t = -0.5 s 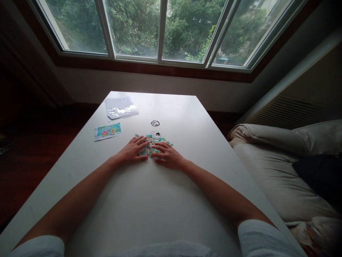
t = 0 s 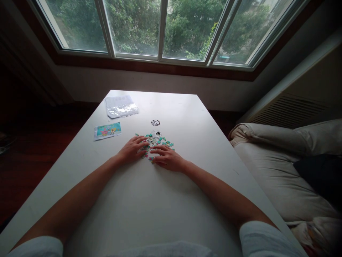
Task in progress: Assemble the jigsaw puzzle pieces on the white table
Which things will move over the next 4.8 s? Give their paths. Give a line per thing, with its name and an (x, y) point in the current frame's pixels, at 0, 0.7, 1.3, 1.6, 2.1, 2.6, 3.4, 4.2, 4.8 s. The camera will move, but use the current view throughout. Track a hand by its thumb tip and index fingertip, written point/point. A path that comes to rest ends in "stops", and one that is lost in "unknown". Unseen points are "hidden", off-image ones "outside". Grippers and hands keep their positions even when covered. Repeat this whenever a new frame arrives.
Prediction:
left hand: (146, 151)/(150, 145) (148, 156)/(152, 140) (144, 149)/(148, 143) (144, 149)/(148, 145) (146, 152)/(151, 147) (155, 166)/(157, 160) (154, 164)/(157, 163) (153, 156)/(155, 155) (151, 152)/(152, 153)
right hand: (157, 163)/(153, 163) (154, 165)/(153, 163) (160, 153)/(158, 153) (167, 143)/(165, 145) (167, 143)/(166, 145) (161, 151)/(158, 148) (162, 149)/(160, 148) stops

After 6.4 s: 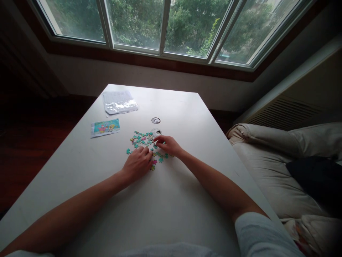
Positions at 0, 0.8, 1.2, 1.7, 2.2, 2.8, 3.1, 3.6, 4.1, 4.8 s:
right hand: (158, 145)/(154, 142) (155, 149)/(151, 148) (155, 144)/(156, 141) (158, 140)/(158, 136) (156, 142)/(157, 141) (153, 146)/(149, 146) stops

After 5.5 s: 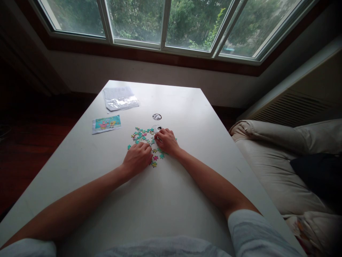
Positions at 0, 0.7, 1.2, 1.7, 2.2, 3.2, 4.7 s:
left hand: (151, 154)/(150, 154) (149, 150)/(149, 150) (147, 146)/(147, 147) (144, 142)/(145, 134) (140, 137)/(142, 131) (132, 134)/(132, 134) (133, 137)/(133, 137)
right hand: (157, 139)/(155, 139) (167, 133)/(166, 134) (178, 134)/(176, 135) (172, 136)/(170, 137) (170, 137)/(168, 137) (168, 137)/(167, 138) (152, 163)/(146, 146)

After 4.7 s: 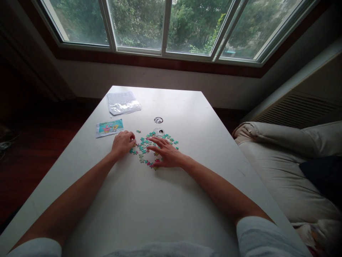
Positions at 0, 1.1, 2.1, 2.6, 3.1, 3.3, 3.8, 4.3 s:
left hand: (135, 140)/(134, 140) (156, 159)/(159, 161) (151, 149)/(150, 147) (153, 157)/(153, 157) (154, 159)/(157, 157) (153, 159)/(157, 157) (153, 159)/(155, 157) (153, 157)/(154, 156)
right hand: (153, 166)/(147, 149) (160, 146)/(159, 138) (155, 148)/(155, 148) (158, 144)/(157, 140) (160, 143)/(161, 138) (161, 141)/(160, 137) (162, 140)/(162, 139) (159, 145)/(160, 148)

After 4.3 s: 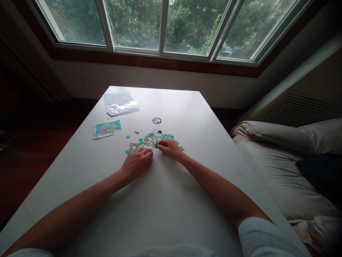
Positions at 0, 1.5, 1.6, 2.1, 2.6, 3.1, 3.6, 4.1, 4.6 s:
left hand: (151, 159)/(152, 157) (152, 159)/(153, 159) (152, 160)/(154, 159) (152, 161)/(155, 158) (145, 150)/(148, 147) (136, 144)/(137, 144) (136, 145)/(139, 144) (136, 146)/(138, 145) (135, 147)/(136, 146)

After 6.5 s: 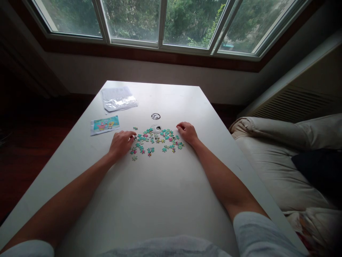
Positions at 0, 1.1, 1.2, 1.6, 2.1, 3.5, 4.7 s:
teal and pink jigsaw piece: (134, 137) (147, 144) (149, 145) (150, 148) (150, 151) hidden hidden
left hand: (133, 138)/(137, 136) (146, 144)/(142, 145) (148, 146)/(144, 146) (148, 147)/(145, 148) (146, 151)/(147, 152) (155, 178)/(151, 170) (152, 172)/(151, 159)
right hand: (179, 128)/(177, 129) (159, 137)/(158, 137) (154, 142)/(154, 142) (152, 150)/(151, 146) (155, 153)/(153, 152) (157, 146)/(153, 143) (157, 147)/(153, 146)

